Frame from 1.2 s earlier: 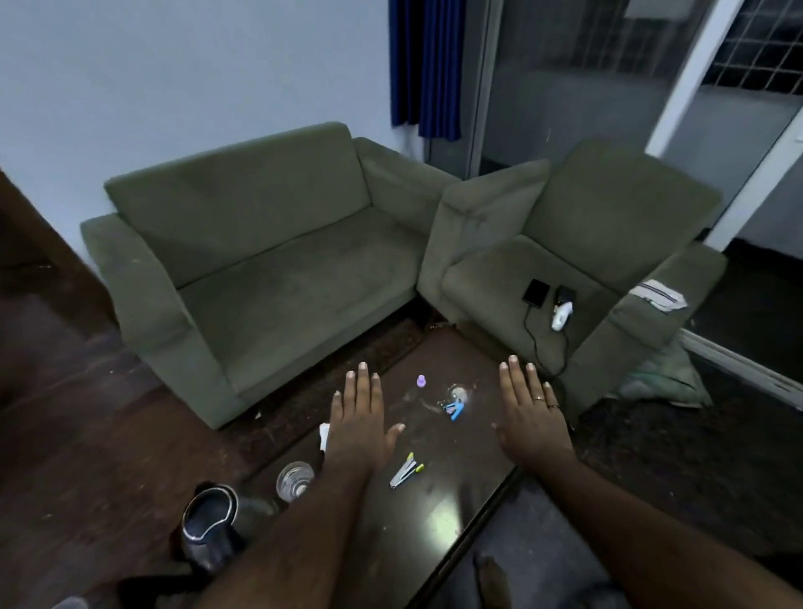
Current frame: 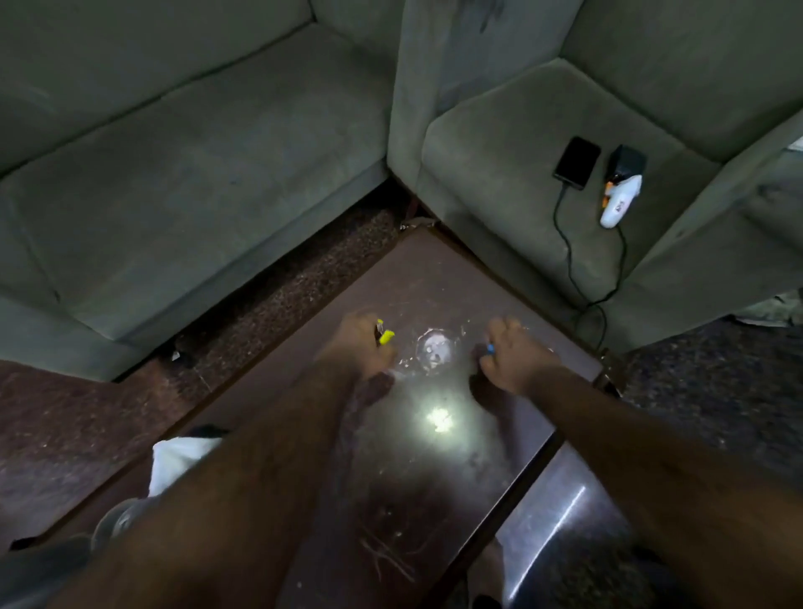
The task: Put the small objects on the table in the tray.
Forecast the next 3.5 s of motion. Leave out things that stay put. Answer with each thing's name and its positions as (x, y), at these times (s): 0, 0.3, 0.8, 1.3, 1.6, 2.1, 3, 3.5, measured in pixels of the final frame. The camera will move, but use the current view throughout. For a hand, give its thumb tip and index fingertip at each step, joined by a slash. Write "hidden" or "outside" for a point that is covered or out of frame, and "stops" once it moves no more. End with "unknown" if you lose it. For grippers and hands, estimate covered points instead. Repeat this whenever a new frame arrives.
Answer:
yellow-capped pens: (384, 335) (391, 309) (363, 312) outside outside outside outside outside
blue pens: (489, 348) (549, 343) (522, 339) (111, 261) outside outside outside outside
small cream bottle: hidden hidden (514, 338) (79, 261) outside outside outside outside
left hand: (388, 345)/(375, 350) (388, 323)/(375, 306) (354, 332)/(351, 319) outside outside outside outside outside
right hand: (486, 356)/(494, 342) (529, 359)/(546, 332) (515, 336)/(522, 337) (66, 262)/(76, 252) outside outside outside outside

